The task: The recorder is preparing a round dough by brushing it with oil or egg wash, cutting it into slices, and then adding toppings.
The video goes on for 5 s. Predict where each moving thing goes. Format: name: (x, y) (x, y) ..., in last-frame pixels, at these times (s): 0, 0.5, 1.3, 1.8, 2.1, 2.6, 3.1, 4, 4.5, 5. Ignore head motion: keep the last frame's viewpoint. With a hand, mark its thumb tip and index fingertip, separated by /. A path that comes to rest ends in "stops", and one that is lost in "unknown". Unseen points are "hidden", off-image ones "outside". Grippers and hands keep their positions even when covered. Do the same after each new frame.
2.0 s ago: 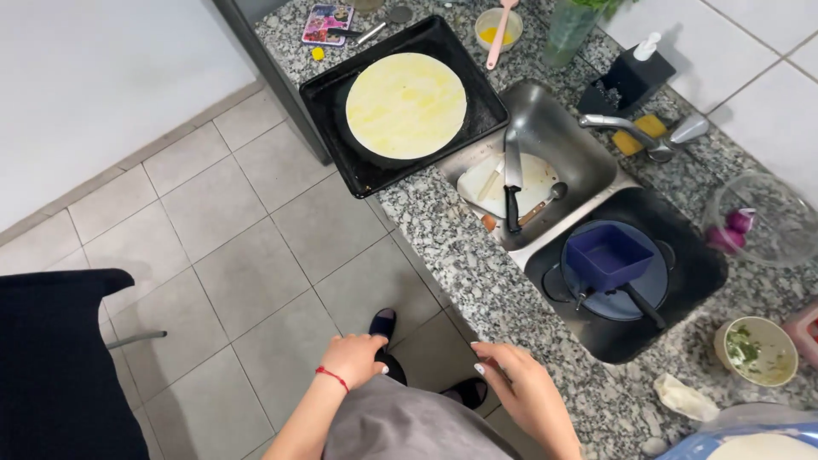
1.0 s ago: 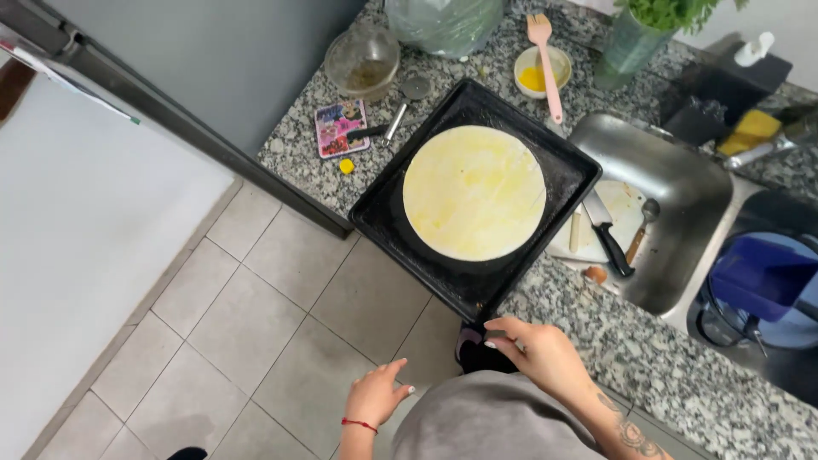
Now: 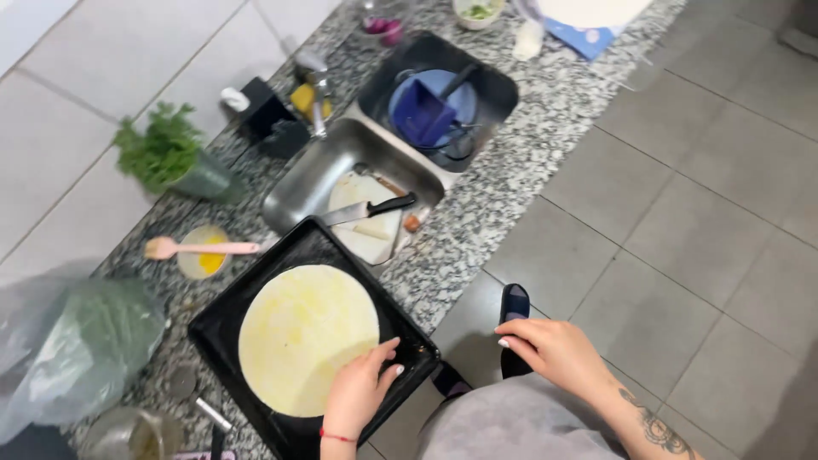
clear plastic tub of chopped orange topping: hidden hidden outside outside outside outside outside (620, 60) (641, 24) (641, 36)
black-handled teaspoon: hidden hidden hidden hidden outside outside (633, 34) (621, 49) (638, 35) (628, 37)
left hand: (399, 367)/(397, 338) (592, 258)/(595, 233) (675, 28)/(668, 12) (668, 100)/(641, 88) (706, 68)/(672, 64) outside (700, 10)/(637, 6) (608, 105)/(585, 115) (619, 77)/(593, 75) (618, 84)/(592, 81)
right hand: (506, 341)/(500, 328) (703, 246)/(694, 236) outside outside outside outside (661, 15)/(642, 20) (640, 31)/(626, 30) (666, 21)/(646, 25) (643, 9)/(634, 13)

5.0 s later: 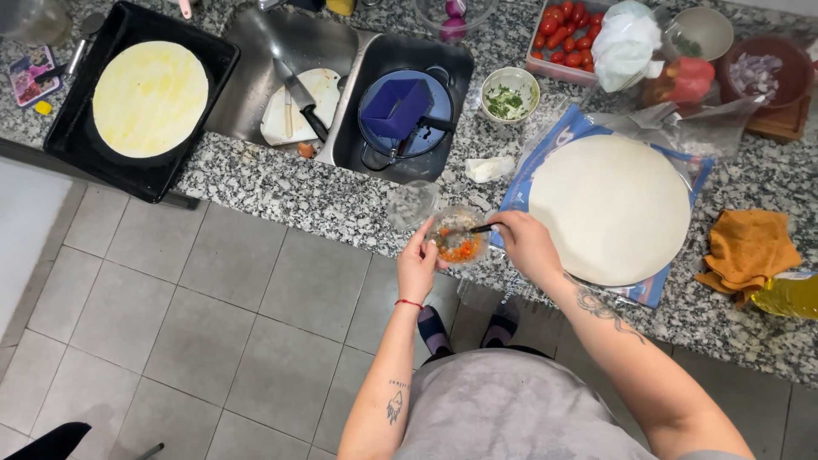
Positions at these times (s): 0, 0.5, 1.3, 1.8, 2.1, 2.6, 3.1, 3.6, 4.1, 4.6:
clear plastic tub of chopped orange topping: (458, 236) (453, 239) (454, 239) (456, 237) (460, 239) (491, 240) (491, 240) (491, 240) (491, 240) (464, 241)
black-handled teaspoon: (470, 230) (475, 252) (469, 258) (489, 244) (492, 250) (735, 243) (750, 208) (750, 208) (755, 201) (772, 227)
orange cloth: (749, 253) (749, 253) (749, 253) (749, 253) (749, 253) (749, 253) (760, 259) (744, 252) (734, 269) (734, 269)
left hand: (433, 244)/(432, 219) (431, 245)/(429, 220) (429, 247)/(427, 222) (429, 244)/(426, 222) (432, 243)/(427, 220) (447, 284)/(451, 279) (515, 293)/(521, 309) (562, 300)/(558, 314) (533, 301)/(531, 314) (449, 256)/(448, 265)
right hand: (498, 231)/(491, 224) (505, 252)/(488, 238) (501, 263)/(488, 250) (521, 262)/(515, 246) (526, 269)/(527, 256) (712, 259)/(701, 264) (763, 253)/(793, 234) (760, 251)/(781, 250) (752, 211)/(772, 209) (787, 228)/(784, 231)

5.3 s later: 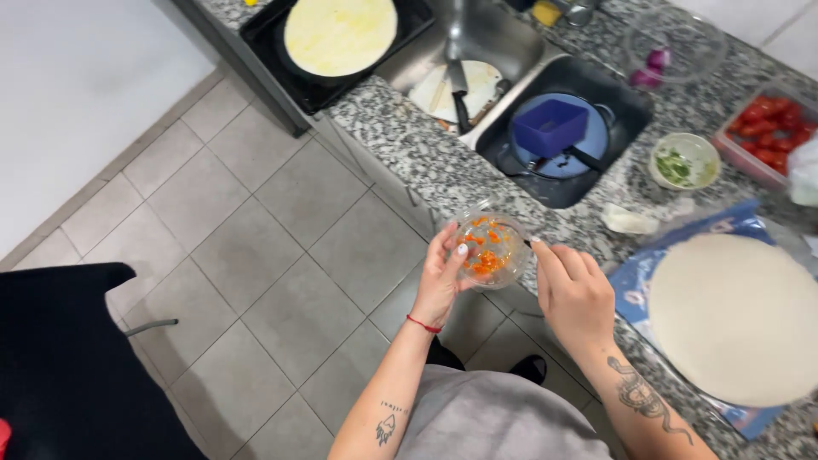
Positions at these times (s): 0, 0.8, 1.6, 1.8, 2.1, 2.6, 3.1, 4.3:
clear plastic tub of chopped orange topping: (489, 249) (283, 83) outside outside outside outside outside outside
black-handled teaspoon: (525, 243) (302, 65) outside outside outside outside (322, 7) (328, 1)
left hand: (463, 250)/(459, 227) (255, 76)/(266, 68) outside outside outside outside outside outside
right hand: (541, 264)/(535, 244) (312, 70)/(299, 53) outside outside outside outside (316, 0)/outside outside

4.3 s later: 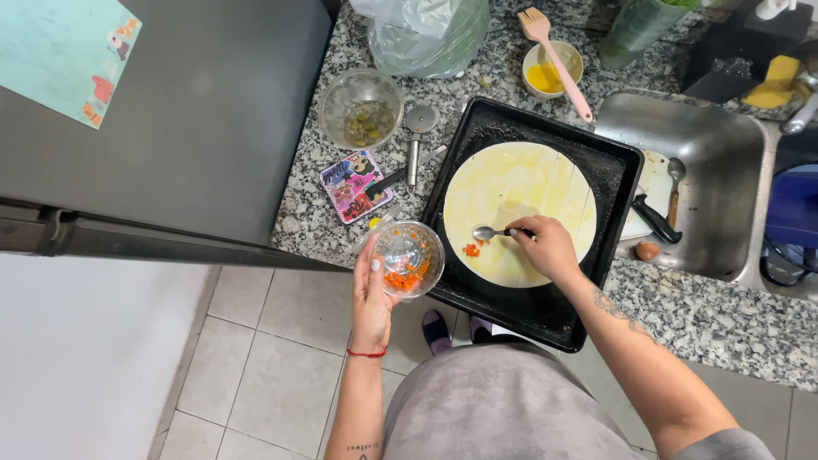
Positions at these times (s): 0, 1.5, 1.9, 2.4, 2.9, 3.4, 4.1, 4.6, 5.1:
clear plastic tub of chopped orange topping: (406, 259) (410, 256) (429, 250) (451, 231) (424, 238) (416, 242) (419, 247) stops
black-handled teaspoon: (505, 233) (502, 231) (478, 226) (477, 241) (504, 214) (502, 216) (503, 221) (513, 204) (516, 200)
left hand: (375, 263)/(375, 236) (380, 260)/(380, 235) (403, 248)/(404, 224) (427, 229)/(424, 208) (398, 238)/(397, 216) (386, 247)/(384, 221) (389, 250)/(386, 223) stops
right hand: (514, 235)/(510, 229) (513, 233)/(509, 227) (499, 227)/(490, 218) (489, 244)/(483, 237) (514, 218)/(511, 213) (518, 222)/(507, 216) (513, 219)/(509, 214) (523, 208)/(521, 202) (525, 202)/(522, 196)

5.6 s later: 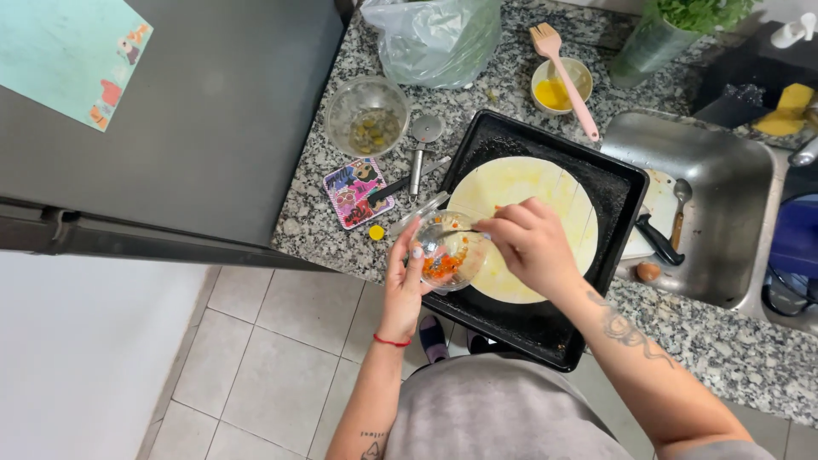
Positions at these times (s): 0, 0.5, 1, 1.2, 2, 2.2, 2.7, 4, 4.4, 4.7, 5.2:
clear plastic tub of chopped orange topping: (446, 250) (452, 250) (430, 245) (422, 249) (427, 249) (426, 249) stops
black-handled teaspoon: (463, 231) (467, 265) (524, 226) (525, 207) (518, 196) (529, 195) (533, 182) (529, 193) (528, 210) (523, 195) (516, 229)
left hand: (417, 248)/(417, 221) (423, 246)/(427, 219) (404, 243)/(406, 217) (392, 248)/(394, 222) (396, 248)/(396, 223) (395, 248)/(396, 222) (398, 249)/(395, 220) (394, 248)/(394, 221) (394, 247)/(395, 220) (397, 250)/(396, 222) (388, 250)/(388, 222)
right hand: (492, 236)/(480, 224) (482, 268)/(473, 259) (536, 231)/(530, 227) (532, 215)/(531, 207) (529, 198)/(526, 194) (542, 196)/(540, 191) (543, 187)/(541, 182) (537, 196)/(535, 192) (540, 213)/(537, 207) (535, 197)/(532, 190) (528, 229)/(524, 223)

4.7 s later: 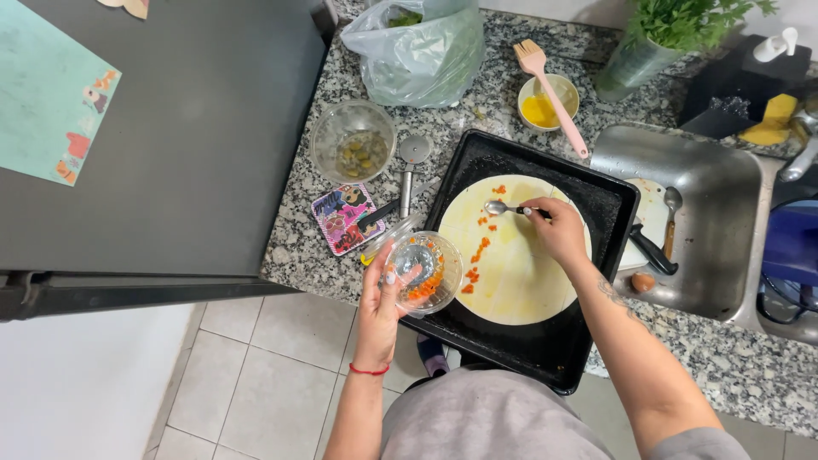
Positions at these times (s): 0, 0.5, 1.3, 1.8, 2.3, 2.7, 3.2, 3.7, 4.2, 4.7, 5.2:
clear plastic tub of chopped orange topping: (423, 272) (417, 272) (409, 283) (396, 304) (427, 321) (484, 325) (554, 302) (520, 315) (484, 344) (504, 353) (509, 352)
black-handled teaspoon: (516, 210) (511, 244) (496, 270) (491, 309) (451, 316) (509, 317) (576, 318) (546, 322) (587, 264) (593, 278) (584, 291)
left hand: (393, 276)/(391, 246) (384, 276)/(383, 246) (382, 290)/(377, 255) (363, 308)/(366, 274) (395, 317)/(405, 282) (459, 322)/(461, 284) (530, 309)/(516, 277) (501, 328)/(481, 301) (463, 365)/(440, 337) (480, 375)/(460, 343) (486, 372)/(464, 339)
right hand: (528, 211)/(525, 204) (524, 244)/(520, 237) (508, 274)/(507, 267) (501, 314)/(500, 307) (483, 334)/(461, 315) (537, 341)/(517, 323) (600, 325)/(586, 313) (563, 317)/(554, 315) (606, 266)/(598, 261) (608, 280)/(599, 274) (599, 291)/(588, 286)

